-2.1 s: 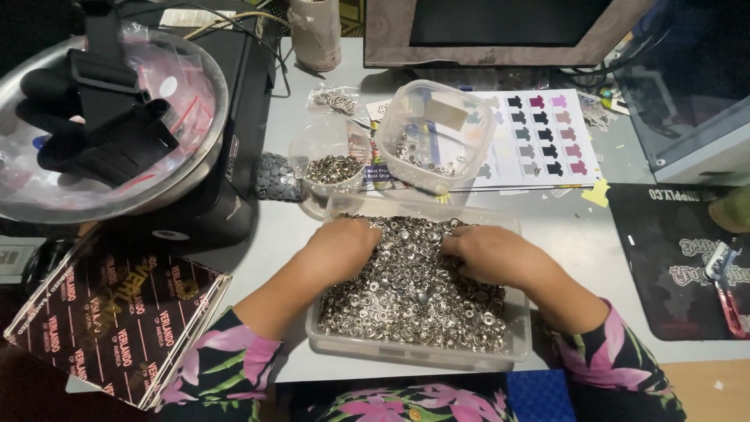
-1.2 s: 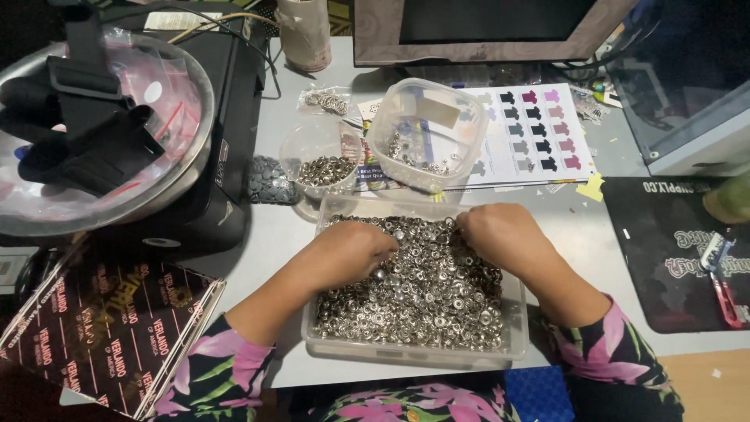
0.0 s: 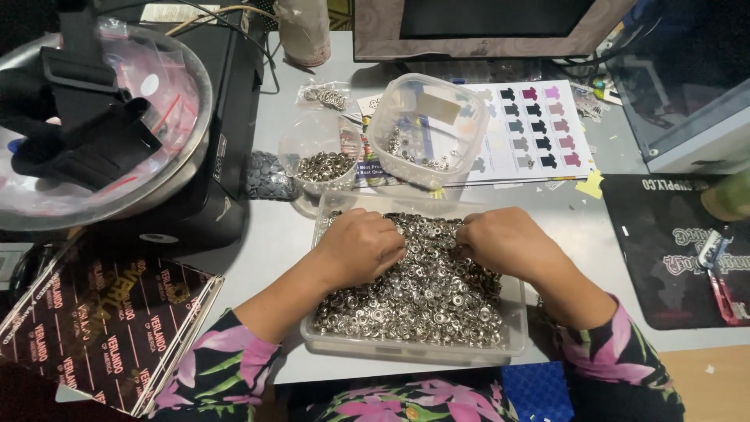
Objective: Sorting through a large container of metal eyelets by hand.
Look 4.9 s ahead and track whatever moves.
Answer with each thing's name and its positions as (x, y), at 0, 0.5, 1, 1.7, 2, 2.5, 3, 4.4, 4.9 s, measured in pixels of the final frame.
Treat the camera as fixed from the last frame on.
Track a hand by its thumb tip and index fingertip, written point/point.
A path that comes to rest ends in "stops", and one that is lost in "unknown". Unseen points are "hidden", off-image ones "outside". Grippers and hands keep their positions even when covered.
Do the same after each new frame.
left hand: (403, 251)/(398, 248) (410, 260)/(404, 255) (413, 257)/(408, 257) (320, 165)/(319, 165) (323, 167)/(321, 164) (362, 310)/(360, 299) (357, 279)/(356, 280) (344, 298)/(357, 293) (391, 247)/(409, 238)
right hand: (467, 251)/(466, 249) (442, 261)/(436, 258) (423, 264)/(428, 262) (440, 288)/(422, 289) (450, 301)/(429, 305) (444, 299)/(430, 303) (442, 275)/(438, 286) (444, 258)/(439, 266) (454, 249)/(440, 252)

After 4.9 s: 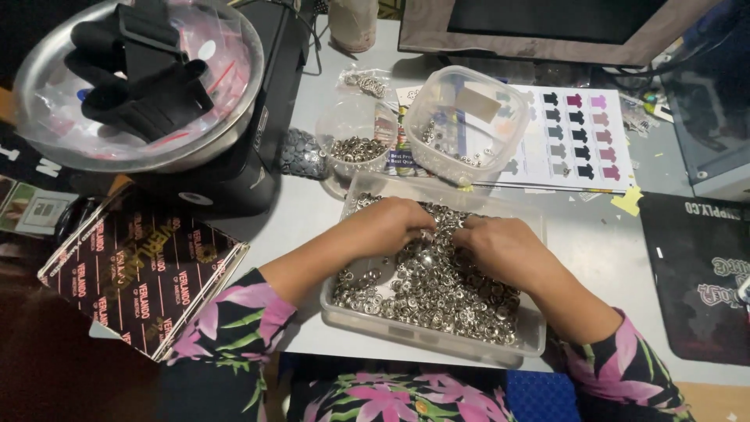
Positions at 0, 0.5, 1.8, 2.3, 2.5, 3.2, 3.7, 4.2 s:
small handful of metal eyelets: hidden hidden hidden (407, 216) (403, 209) (362, 161) hidden hidden
left hand: (415, 236)/(434, 229) (415, 219)/(430, 213) (413, 206)/(414, 213) (428, 225)/(424, 216) (429, 213)/(432, 206) (380, 156)/(380, 151) (373, 160)/(375, 149) (373, 282)/(373, 279)
right hand: (476, 247)/(462, 248) (455, 264)/(442, 267) (460, 250)/(431, 245) (446, 254)/(420, 223) (448, 247)/(426, 210) (460, 244)/(447, 236) (463, 254)/(455, 250) (458, 254)/(451, 251)

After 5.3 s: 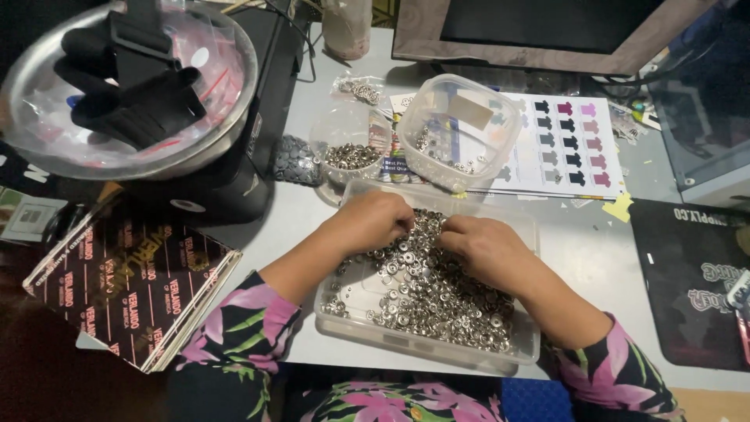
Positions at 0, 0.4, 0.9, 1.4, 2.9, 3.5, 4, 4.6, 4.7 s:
small handful of metal eyelets: hidden hidden hidden hidden (437, 252) (409, 247) (412, 236) (341, 160) hidden
left hand: (402, 235)/(408, 234) (398, 248)/(410, 249) (392, 251)/(402, 247) (417, 223)/(423, 218) (435, 257)/(435, 250) (422, 256)/(422, 255) (424, 243)/(434, 232) (351, 153)/(350, 146) (354, 159)/(355, 143)
right hand: (453, 248)/(444, 248) (450, 263)/(438, 262) (464, 259)/(453, 253) (456, 250)/(455, 248) (434, 254)/(446, 250) (434, 249)/(439, 247) (443, 247)/(438, 245) (456, 264)/(444, 257) (457, 263)/(446, 259)

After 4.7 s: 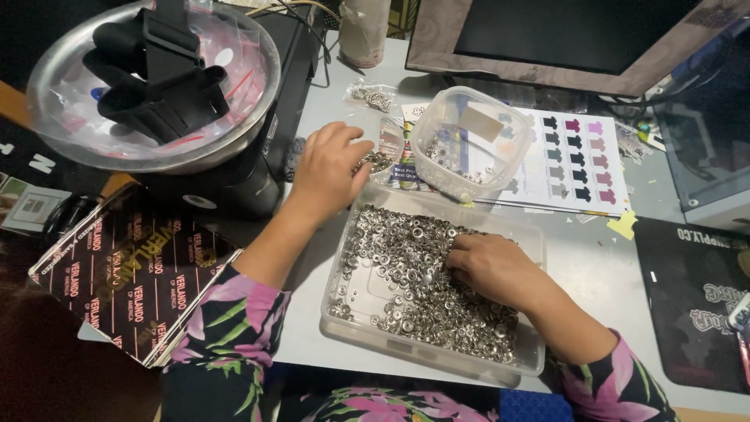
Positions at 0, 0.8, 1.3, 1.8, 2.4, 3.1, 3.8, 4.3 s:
left hand: (368, 165)/(370, 149) (403, 235)/(403, 239) (410, 207)/(413, 209) (358, 164)/(357, 166) (379, 249)/(378, 255) (390, 250)/(391, 252) (382, 162)/(379, 159) (373, 157)/(367, 152)
right hand: (464, 273)/(453, 268) (450, 283)/(441, 283) (452, 281)/(447, 280) (450, 281)/(450, 278) (449, 279)/(450, 276) (450, 279)/(447, 278) (475, 255)/(465, 254) (470, 254)/(461, 255)

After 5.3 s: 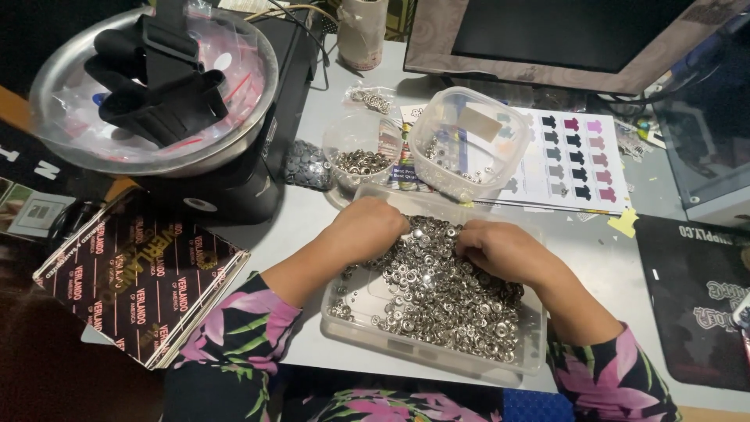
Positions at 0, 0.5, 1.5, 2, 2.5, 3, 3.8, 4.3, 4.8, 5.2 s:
pile of silver metal eyelets: (436, 286) (435, 286) (437, 292) (433, 294) (428, 282) (422, 279) (433, 286) (429, 291) (429, 291) (435, 284)
small handful of metal eyelets: hidden hidden (443, 252) (442, 252) (342, 159) (349, 163) hidden hidden hidden hidden
left hand: (394, 230)/(394, 237) (407, 237)/(417, 233) (436, 251)/(442, 248) (434, 251)/(442, 252) (361, 152)/(361, 147) (358, 160)/(359, 160) (400, 266)/(399, 273) (429, 252)/(440, 252) (431, 259)/(440, 256) (400, 184)/(404, 182)
right hand: (468, 252)/(459, 254) (469, 251)/(462, 254) (450, 265)/(453, 259) (442, 258)/(453, 257) (443, 266)/(443, 266) (446, 339)/(420, 311) (467, 268)/(450, 265) (440, 267)/(440, 263) (442, 258)/(442, 255) (481, 248)/(469, 243)

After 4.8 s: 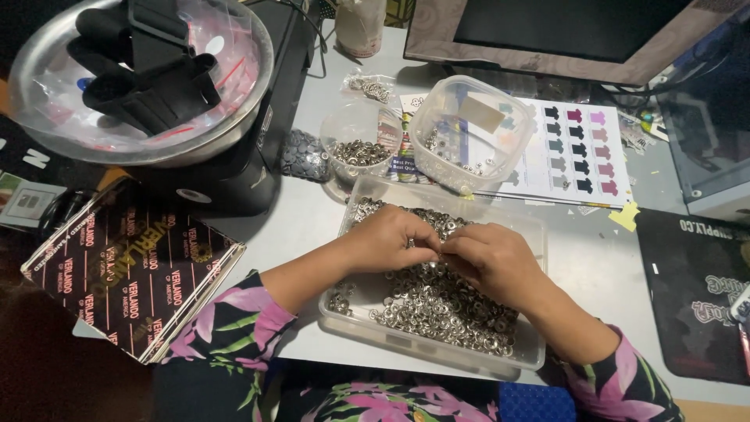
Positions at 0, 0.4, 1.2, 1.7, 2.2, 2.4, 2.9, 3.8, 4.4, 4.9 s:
pile of silver metal eyelets: (431, 288) (437, 280) (435, 279) (434, 268) (439, 282) (441, 280) (442, 282) (430, 276) (438, 280) (435, 282)
left hand: (434, 255)/(443, 252) (403, 178)/(407, 175) (384, 182)/(392, 175) (390, 316)/(398, 315) (403, 251)/(413, 255) (403, 236)/(417, 233) (417, 261)/(418, 260) (365, 160)/(365, 155) (411, 238)/(412, 242) (409, 259)/(404, 255)
right hand: (445, 253)/(444, 251) (484, 243)/(471, 238) (478, 307)/(456, 283) (470, 336)/(440, 329) (469, 243)/(462, 240) (467, 243)/(458, 235) (457, 246)/(452, 242) (456, 248)/(454, 248) (474, 230)/(468, 221) (464, 255)/(454, 248)

